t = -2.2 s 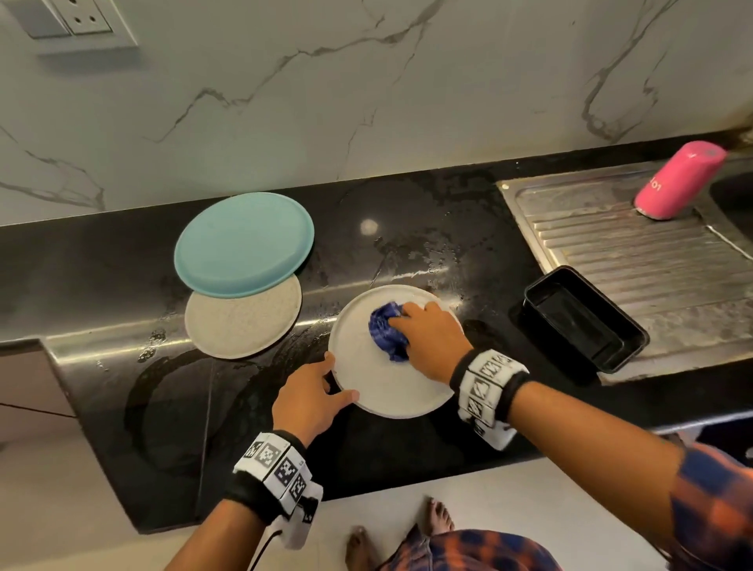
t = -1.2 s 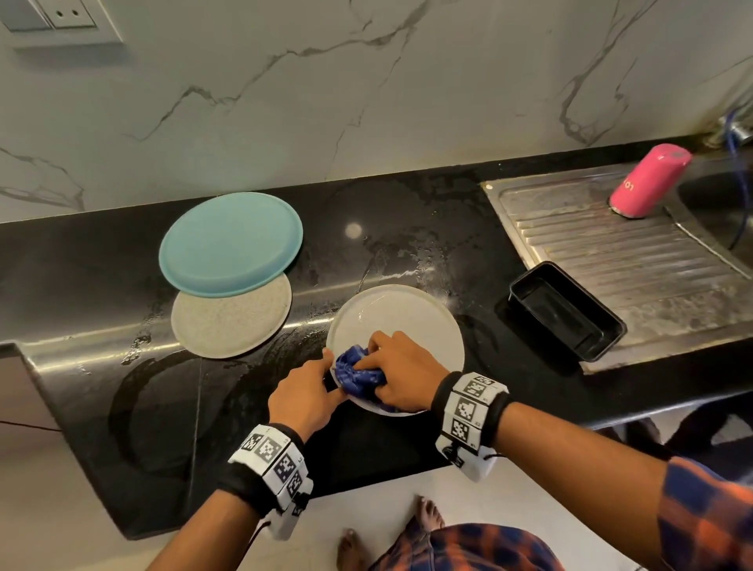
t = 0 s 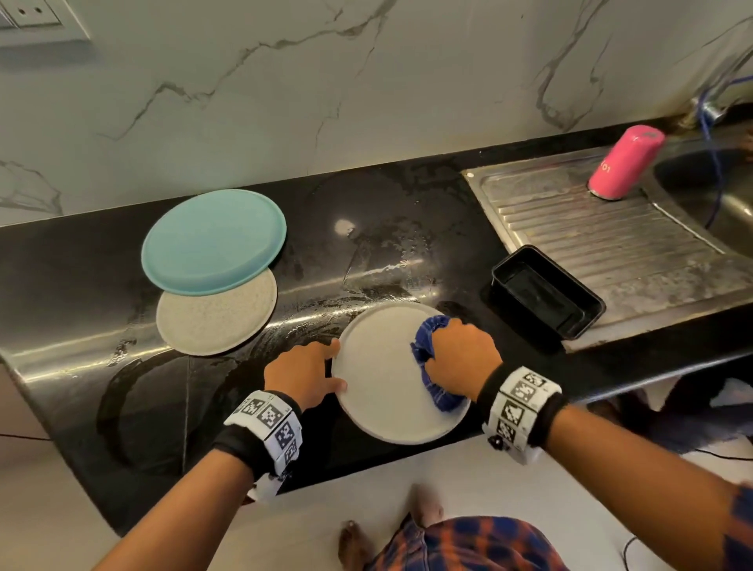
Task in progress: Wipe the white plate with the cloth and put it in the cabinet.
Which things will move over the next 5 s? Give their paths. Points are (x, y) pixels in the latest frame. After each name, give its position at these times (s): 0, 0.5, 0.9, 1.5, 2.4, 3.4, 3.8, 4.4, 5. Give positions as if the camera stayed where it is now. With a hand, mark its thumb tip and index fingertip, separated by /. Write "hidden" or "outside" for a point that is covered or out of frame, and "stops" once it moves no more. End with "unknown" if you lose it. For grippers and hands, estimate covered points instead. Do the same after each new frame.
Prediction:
white speckled plate: (400, 372) (400, 372) (399, 364) (369, 366) (343, 375) stops
blue checked cloth: (434, 360) (431, 358) (358, 326) (320, 393) (397, 357) (305, 328) (302, 325) (393, 446) (361, 338)
left hand: (347, 377)/(336, 333) (345, 390)/(331, 349) (346, 387)/(328, 349) (280, 360)/(285, 338) (299, 397)/(315, 355) (306, 414)/(320, 369) (307, 414)/(318, 371) (312, 414)/(326, 371) (261, 381)/(251, 355)
right hand: (430, 356)/(441, 349) (423, 347)/(440, 340) (364, 338)/(370, 331) (340, 399)/(310, 389) (406, 355)/(389, 368) (308, 336)/(288, 330) (310, 333)/(293, 329) (379, 432)/(391, 427) (355, 334)/(367, 330)

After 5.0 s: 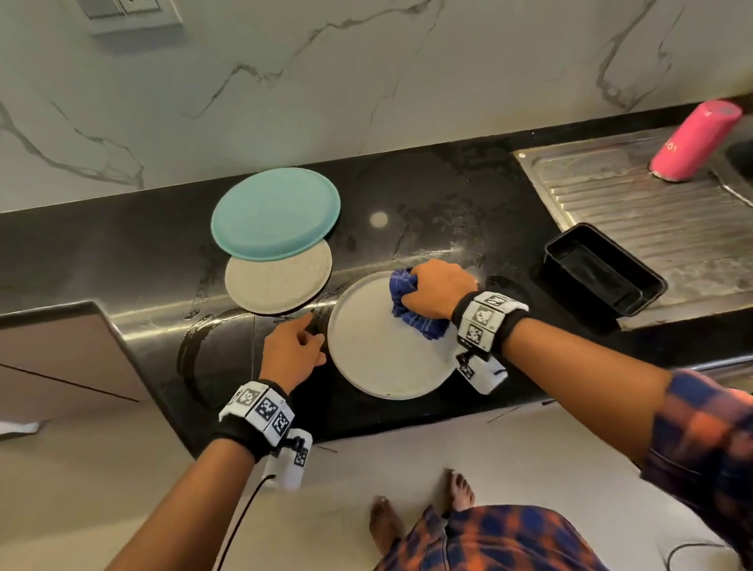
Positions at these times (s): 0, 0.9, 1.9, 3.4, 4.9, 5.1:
white speckled plate: (395, 334) (401, 338) (405, 348) stops
blue checked cloth: (414, 304) (361, 366) (383, 394) (451, 396) (448, 323) (402, 300)
left hand: (320, 339)/(310, 316) (334, 358)/(330, 330) (342, 342)/(343, 329) (401, 393)/(386, 340) stops
right hand: (409, 300)/(421, 297) (368, 356)/(346, 349) (396, 397)/(371, 393) (446, 390)/(460, 383) (451, 324)/(458, 317) (402, 296)/(414, 295)

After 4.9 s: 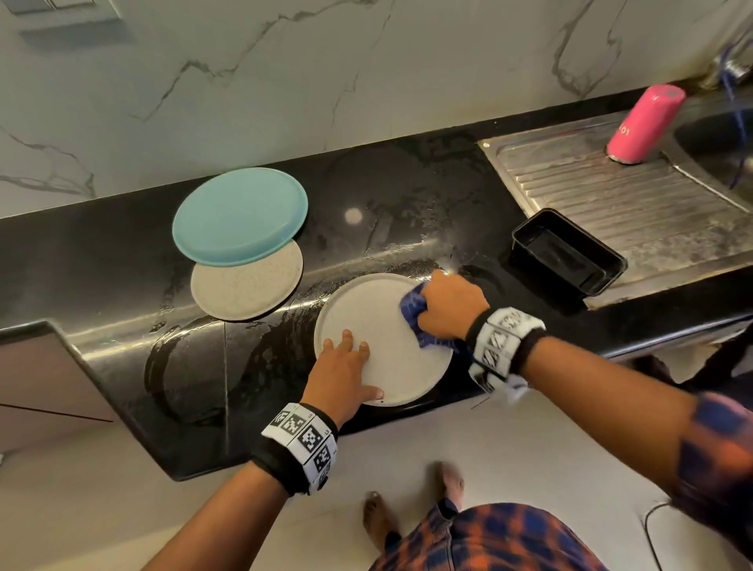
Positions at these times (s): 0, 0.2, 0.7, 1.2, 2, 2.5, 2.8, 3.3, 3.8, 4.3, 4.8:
white speckled plate: (384, 339) (381, 338) (380, 337) (381, 337) (380, 340) (360, 334) (364, 353) stops
blue checked cloth: (422, 314) (375, 295) (397, 296) (425, 375) (479, 305) (473, 286) (444, 322) (407, 317) (379, 329) (348, 347) (326, 352)
left hand: (382, 389)/(363, 339) (383, 385)/(364, 337) (382, 386)/(362, 339) (383, 386)/(364, 337) (374, 396)/(387, 375) (297, 328)/(307, 328) (326, 373)/(303, 343) (354, 398)/(315, 351) stops
right hand: (425, 316)/(432, 308) (374, 291)/(387, 289) (396, 291)/(405, 280) (413, 365)/(433, 360) (470, 300)/(486, 302) (467, 282)/(481, 282) (437, 320)/(441, 309) (410, 324)/(405, 307) (391, 347)/(379, 316) (360, 363)/(341, 333) (340, 371)/(323, 342)

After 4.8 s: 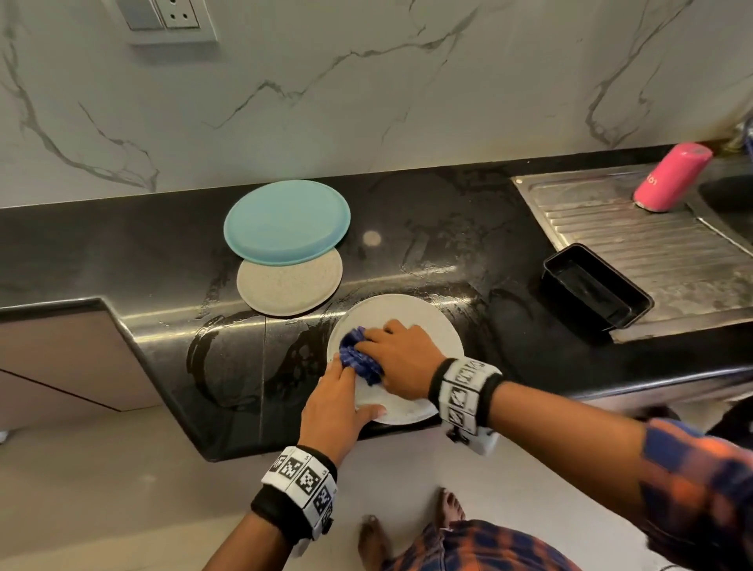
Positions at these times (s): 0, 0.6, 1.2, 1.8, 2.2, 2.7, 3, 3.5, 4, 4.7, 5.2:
white speckled plate: (395, 359) (394, 357) (381, 368) (393, 368) (405, 364) (404, 363) (405, 360) (402, 362) (403, 361) (412, 371) (410, 365)
blue checked cloth: (361, 354) (357, 332) (338, 355) (352, 407) (439, 327) (438, 376) (409, 306) (408, 310) (370, 314) (444, 402) (404, 317)
left hand: (386, 404)/(357, 353) (354, 376)/(341, 350) (392, 327)/(398, 320) (342, 370)/(392, 325) (346, 379)/(399, 323) (346, 379)/(397, 325) (346, 377)/(395, 323) (391, 408)/(365, 341) (394, 411)/(366, 355) (390, 414)/(375, 346) (391, 414)/(373, 343)
right hand: (374, 374)/(359, 345) (369, 354)/(357, 320) (358, 368)/(345, 340) (366, 434)/(344, 400) (448, 344)/(436, 321) (446, 399)/(436, 373) (412, 320)/(413, 311) (412, 321)/(422, 311) (380, 325)/(374, 316) (437, 413)/(444, 394) (406, 328)/(410, 321)

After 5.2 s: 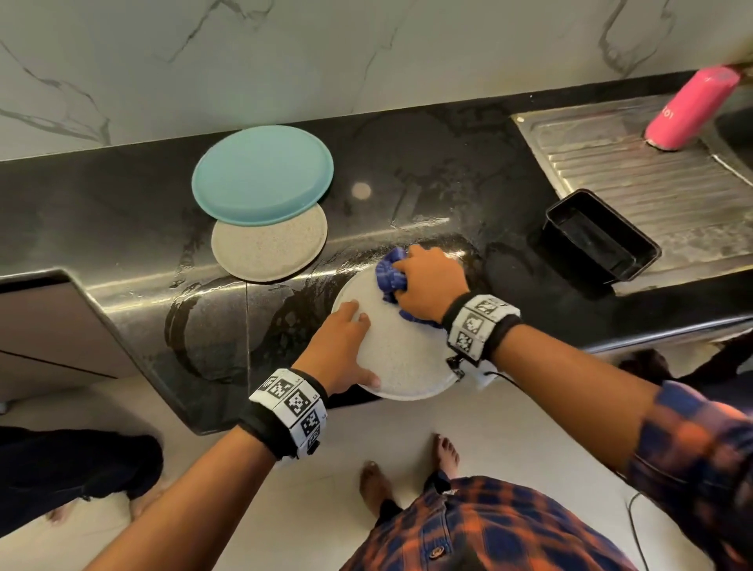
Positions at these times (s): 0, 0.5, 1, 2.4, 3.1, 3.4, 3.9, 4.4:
white speckled plate: (402, 328) (395, 340) (395, 342) (410, 336) (412, 334) stops
blue checked cloth: (395, 278) (357, 296) (342, 332) (430, 298) (437, 360) (443, 296) (464, 323) (432, 277)
left hand: (384, 380)/(363, 308) (345, 258)/(366, 243) (409, 307)/(411, 304) (363, 361)/(405, 306) (365, 367)/(403, 307) (370, 367)/(407, 306) stops
right hand: (398, 289)/(402, 281) (361, 316)/(364, 290) (361, 340)/(348, 304) (431, 320)/(431, 295) (453, 385)/(435, 358) (444, 315)/(438, 295) (464, 333)/(465, 318) (436, 294)/(435, 286)

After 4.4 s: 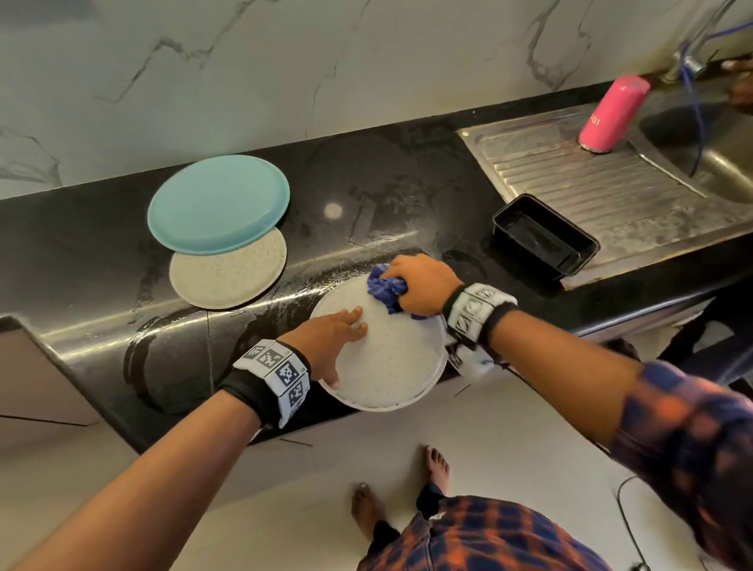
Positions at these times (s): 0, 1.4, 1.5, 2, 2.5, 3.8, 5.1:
white speckled plate: (379, 341) (378, 344) (378, 344) (381, 343) (381, 295) outside hidden
blue checked cloth: (388, 288) (466, 310) (507, 274) (545, 239) (558, 239) (679, 220) hidden
left hand: (338, 382)/(368, 317) (373, 391)/(384, 328) (391, 407)/(399, 339) (398, 407)/(415, 355) (386, 341)/(411, 302) outside outside
right hand: (395, 304)/(394, 296) (452, 318)/(451, 295) (488, 277)/(491, 252) (537, 249)/(535, 230) (514, 234)/(504, 210) outside unknown

